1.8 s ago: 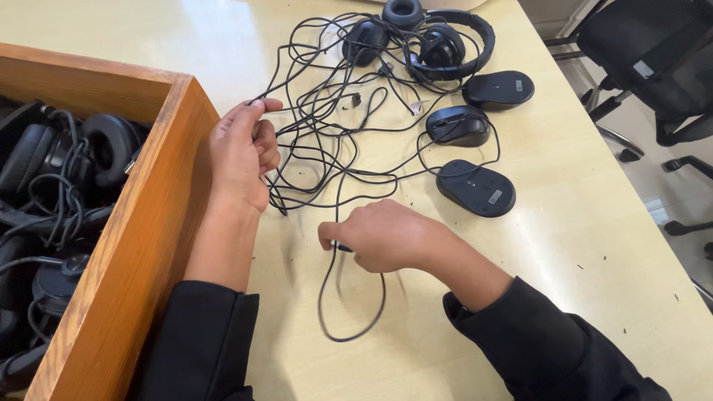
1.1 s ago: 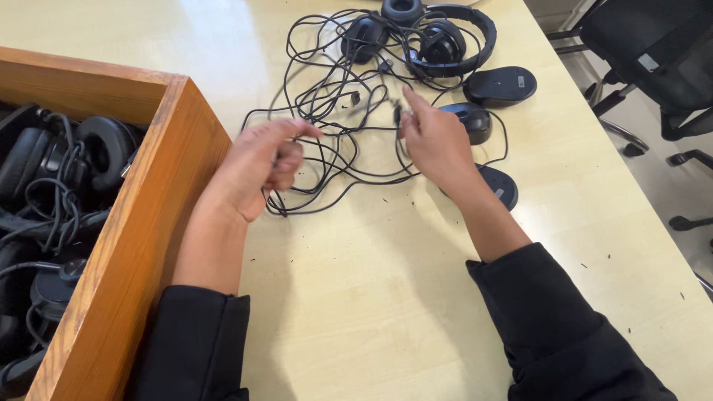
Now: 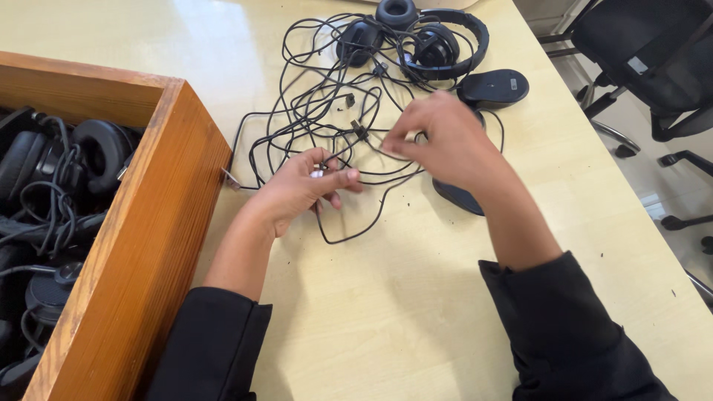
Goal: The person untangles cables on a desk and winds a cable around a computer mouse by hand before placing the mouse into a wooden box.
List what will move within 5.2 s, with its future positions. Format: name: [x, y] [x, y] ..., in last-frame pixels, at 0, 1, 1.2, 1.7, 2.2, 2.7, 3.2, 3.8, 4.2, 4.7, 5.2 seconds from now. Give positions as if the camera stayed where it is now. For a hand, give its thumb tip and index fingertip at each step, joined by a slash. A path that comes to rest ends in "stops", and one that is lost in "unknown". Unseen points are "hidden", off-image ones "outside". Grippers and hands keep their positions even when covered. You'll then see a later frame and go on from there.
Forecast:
tangle of black cables: [315, 136] [314, 131] [308, 133] [307, 126] [298, 136] [305, 131] [320, 136] [337, 143] [319, 115] [314, 131] [316, 135]
left hand: [357, 173]/[336, 173] [284, 95]/[283, 134] [232, 82]/[230, 123] [352, 147]/[344, 150] [95, 56]/[159, 80] [223, 78]/[219, 133] [291, 128]/[246, 129] [305, 105]/[280, 70] [334, 173]/[342, 158] [315, 170]/[305, 167] [325, 185]/[310, 186]
right hand: [390, 149]/[389, 143] [395, 177]/[380, 162] [398, 148]/[394, 152] [409, 74]/[387, 109] [377, 167]/[373, 167] [509, 45]/[496, 76] [365, 151]/[368, 140] [353, 160]/[386, 169] [340, 188]/[350, 181] [388, 126]/[394, 150] [346, 176]/[353, 170]

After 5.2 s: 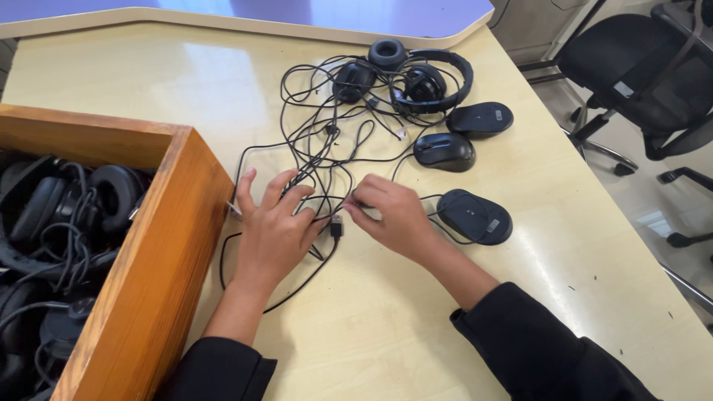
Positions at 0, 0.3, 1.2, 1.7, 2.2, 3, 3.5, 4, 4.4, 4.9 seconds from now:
tangle of black cables: [314, 173] [317, 176] [308, 169] [308, 167] [315, 185] [317, 181] [323, 183] stops
left hand: [324, 219]/[309, 221] [329, 215]/[314, 217] [315, 208]/[301, 204] [308, 204]/[293, 179] [387, 269]/[398, 260] [307, 205]/[293, 182] [315, 198]/[321, 212] [308, 196]/[313, 210] [309, 196]/[313, 208] [310, 192]/[322, 200]
right hand: [344, 210]/[350, 205] [339, 214]/[349, 200] [444, 138]/[435, 142] [347, 261]/[354, 249] [351, 212]/[346, 202] [397, 189]/[389, 187] [353, 204]/[347, 178] [398, 158]/[393, 160] [357, 202]/[356, 187] [371, 176]/[370, 175]

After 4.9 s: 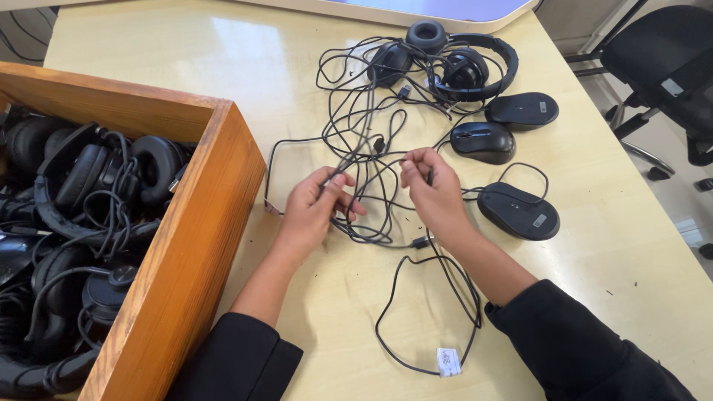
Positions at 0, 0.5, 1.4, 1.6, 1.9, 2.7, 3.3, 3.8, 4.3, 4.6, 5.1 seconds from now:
glossy black wired mouse: [482, 143] [482, 143] [482, 143] [482, 143] [482, 143] [482, 143] [482, 143] [482, 143] [482, 143] [463, 155] [449, 167]
tangle of black cables: [359, 169] [354, 163] [349, 158] [352, 140] [341, 144] [331, 147] stops
left hand: [343, 175]/[353, 184] [340, 178]/[341, 187] [324, 175]/[315, 154] [363, 200]/[361, 161] [383, 215]/[380, 186] [377, 223]/[387, 202] [377, 282]/[365, 199] [398, 300]/[390, 205] [347, 226]/[351, 218] [356, 231]/[358, 217] [384, 286]/[365, 190]
right hand: [403, 162]/[402, 161] [467, 129]/[460, 125] [502, 114]/[487, 129] [516, 107]/[497, 134] [563, 91]/[529, 119] [343, 307]/[339, 298] [384, 293]/[374, 250] [386, 252]/[381, 230] [451, 181]/[448, 166] [458, 172]/[459, 131] [435, 182]/[458, 127]

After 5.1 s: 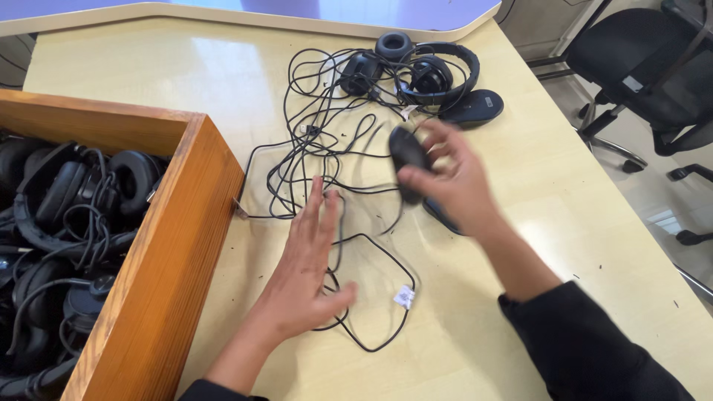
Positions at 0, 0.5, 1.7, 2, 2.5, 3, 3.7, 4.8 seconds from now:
glossy black wired mouse: [410, 164] [368, 243] [327, 239] [324, 240] [312, 235] [306, 229] [307, 233] [317, 240]
left hand: [357, 279]/[331, 188] [359, 263]/[361, 223] [347, 254]/[320, 208] [343, 256]/[318, 222] [318, 241]/[288, 201] [316, 258]/[283, 198] [321, 248]/[291, 201] [332, 257]/[299, 203]
right hand: [402, 179]/[421, 127] [365, 271]/[366, 227] [353, 267]/[365, 214] [359, 269]/[359, 216] [355, 264]/[358, 259] [343, 289]/[344, 281] [345, 295]/[345, 287] [341, 301]/[340, 292]

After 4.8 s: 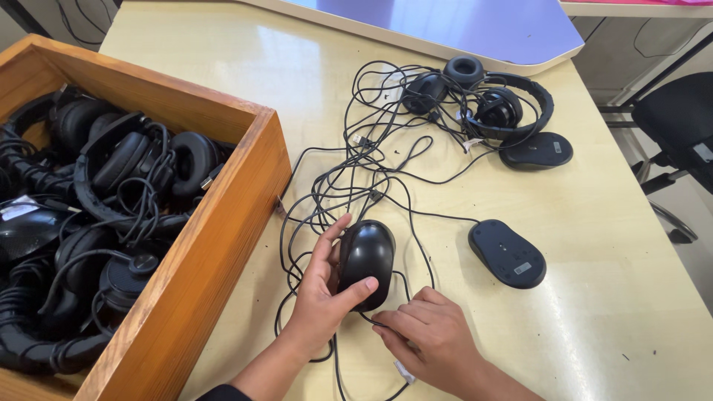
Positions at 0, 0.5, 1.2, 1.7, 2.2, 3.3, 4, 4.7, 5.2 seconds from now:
glossy black wired mouse: [367, 264] [368, 265] [371, 269] [374, 273] [384, 284] [385, 270] [365, 253] [360, 251] [337, 240]
left hand: [375, 282]/[349, 219] [382, 292]/[358, 223] [385, 295]/[364, 224] [388, 301]/[371, 227] [395, 320]/[388, 235] [384, 310]/[376, 245] [375, 285]/[351, 228] [370, 283]/[340, 224] [349, 257]/[312, 216]
right hand: [376, 329]/[378, 321] [378, 329]/[381, 323] [380, 324]/[392, 313] [401, 310]/[395, 303] [413, 308]/[407, 302] [385, 229]/[379, 236] [398, 269]/[393, 254] [389, 288]/[386, 260] [379, 300]/[372, 285]

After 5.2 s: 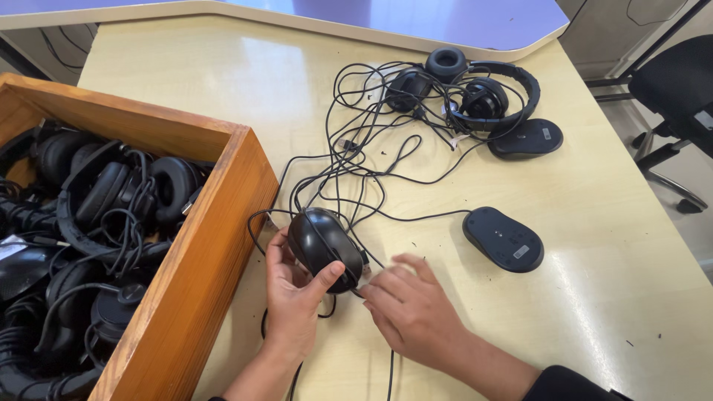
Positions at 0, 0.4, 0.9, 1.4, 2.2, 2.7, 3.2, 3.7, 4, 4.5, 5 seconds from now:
glossy black wired mouse: [325, 250] [311, 237] [360, 263] [371, 284] [380, 304] [346, 248] [302, 235] [334, 256] [361, 263] [393, 305] [359, 263]
left hand: [339, 266]/[299, 227] [340, 262]/[282, 220] [358, 295]/[349, 223] [353, 315]/[368, 250] [396, 338]/[393, 277] [331, 262]/[308, 225] [301, 239]/[269, 215] [359, 272]/[311, 236] [375, 287]/[356, 232] [383, 318]/[393, 270] [340, 277]/[333, 231]
right hand: [372, 306]/[364, 292] [376, 304]/[362, 291] [381, 290]/[388, 284] [394, 290]/[398, 272] [416, 299]/[420, 274] [374, 294]/[363, 268] [370, 319]/[358, 309] [374, 308]/[358, 298] [388, 299]/[390, 292] [411, 280]/[416, 269] [390, 285]/[367, 263]

